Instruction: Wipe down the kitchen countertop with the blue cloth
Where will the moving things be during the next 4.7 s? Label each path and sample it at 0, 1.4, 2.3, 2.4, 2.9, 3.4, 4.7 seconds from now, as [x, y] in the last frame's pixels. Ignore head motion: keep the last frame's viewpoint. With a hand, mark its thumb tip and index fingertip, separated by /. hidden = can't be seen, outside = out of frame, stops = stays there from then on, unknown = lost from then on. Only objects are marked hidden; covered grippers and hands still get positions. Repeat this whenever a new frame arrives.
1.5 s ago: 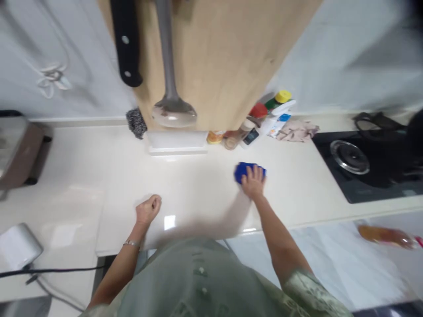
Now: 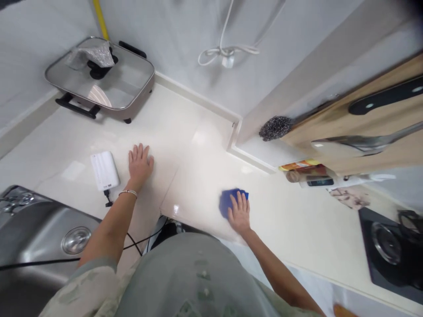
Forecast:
blue cloth: [233, 202] [205, 124] [173, 182] [187, 187] [178, 170] [136, 133] [145, 133]
left hand: [152, 158]/[148, 147] [147, 157]/[142, 150] [145, 165]/[147, 160] [149, 171]/[151, 166] [138, 190]/[141, 190] stops
right hand: [230, 208]/[231, 195] [200, 127]/[205, 120] [177, 190]/[168, 179] [189, 194]/[181, 183] [176, 176]/[173, 162] [137, 138]/[131, 130] [144, 142]/[141, 130]

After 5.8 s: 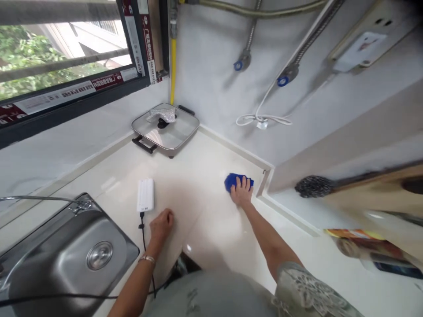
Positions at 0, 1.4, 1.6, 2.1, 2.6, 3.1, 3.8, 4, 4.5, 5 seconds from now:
blue cloth: [238, 182] [217, 201] [243, 212] [263, 248] [205, 208] [230, 165] [233, 230] [240, 259] [235, 185] [183, 186]
left hand: [169, 214]/[170, 215] [170, 214]/[171, 212] [170, 214]/[171, 212] [170, 213]/[170, 210] [170, 214]/[170, 212] [169, 215]/[170, 214] [170, 213]/[170, 212] [171, 216]/[171, 214] [178, 241]/[178, 232] [181, 245]/[181, 237]
right hand: [233, 185]/[238, 177] [213, 206]/[217, 194] [236, 216]/[242, 205] [259, 264]/[253, 246] [199, 218]/[195, 206] [224, 167]/[226, 159] [227, 242]/[223, 225] [238, 273]/[227, 258] [226, 188]/[229, 178] [177, 195]/[175, 183]

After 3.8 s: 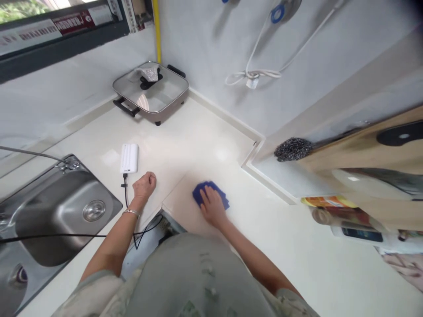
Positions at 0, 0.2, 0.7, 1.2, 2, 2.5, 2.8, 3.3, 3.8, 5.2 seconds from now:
blue cloth: [210, 195] [212, 218] [219, 156] [166, 155] [199, 214] [197, 203] [190, 171] [236, 179] [311, 250] [228, 152]
left hand: [151, 178]/[152, 178] [151, 181]/[153, 179] [157, 202]/[158, 195] [159, 205]/[161, 199] [154, 221]/[157, 221] [156, 210]/[157, 214] stops
right hand: [203, 205]/[201, 191] [209, 230]/[200, 217] [210, 158]/[214, 149] [159, 163]/[158, 151] [200, 228]/[188, 220] [196, 217]/[187, 204] [185, 180]/[181, 169] [228, 182]/[232, 171] [301, 240]/[314, 238] [218, 152]/[222, 143]

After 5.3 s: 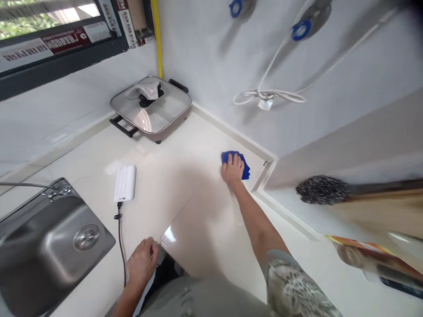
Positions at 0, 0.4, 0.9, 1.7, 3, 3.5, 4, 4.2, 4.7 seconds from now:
blue cloth: [235, 164] [201, 144] [159, 178] [178, 188] [89, 181] [87, 173] [102, 151] [124, 141] [147, 159]
left hand: [153, 244]/[154, 249] [152, 247]/[154, 249] [152, 247]/[154, 249] [153, 249]/[155, 251] [152, 244]/[157, 245] [158, 247]/[161, 246] [160, 247]/[165, 246] [158, 246]/[163, 245] [150, 243]/[156, 243]
right hand: [225, 164]/[230, 155] [191, 147]/[196, 137] [151, 190]/[146, 177] [173, 199]/[166, 188] [87, 196]/[74, 191] [84, 182]/[73, 178] [96, 158]/[91, 151] [117, 147]/[116, 138] [139, 163]/[140, 153]

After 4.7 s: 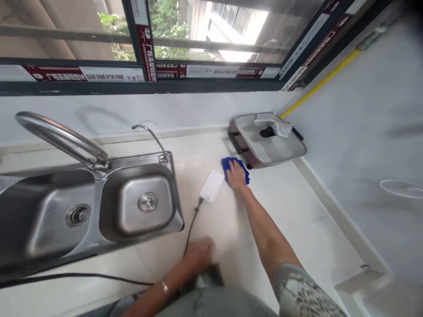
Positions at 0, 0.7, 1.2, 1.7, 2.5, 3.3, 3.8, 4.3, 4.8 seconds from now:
blue cloth: [235, 170] [255, 260] [251, 285] [139, 277] [47, 305] outside outside [30, 308] [32, 310]
left hand: [211, 246]/[211, 250] outside outside outside unknown
right hand: [228, 170]/[230, 162] [243, 268]/[244, 246] [249, 285]/[248, 265] [141, 290]/[127, 283] outside outside outside outside outside

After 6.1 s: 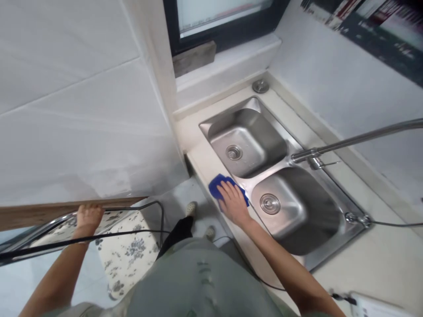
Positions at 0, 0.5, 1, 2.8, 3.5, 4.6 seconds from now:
blue cloth: [226, 189] [195, 132] [206, 163] [229, 219] [221, 200] [371, 248]
floral-cushioned metal chair: [116, 247] [111, 239] [111, 239] [111, 239] [111, 239] hidden
left hand: [101, 210]/[101, 212] [132, 216]/[137, 214] [171, 181]/[176, 179] unknown
right hand: [220, 198]/[217, 186] [189, 138]/[188, 130] [199, 171]/[195, 162] [225, 236]/[219, 239] [219, 211]/[214, 200] [403, 259]/[382, 242]

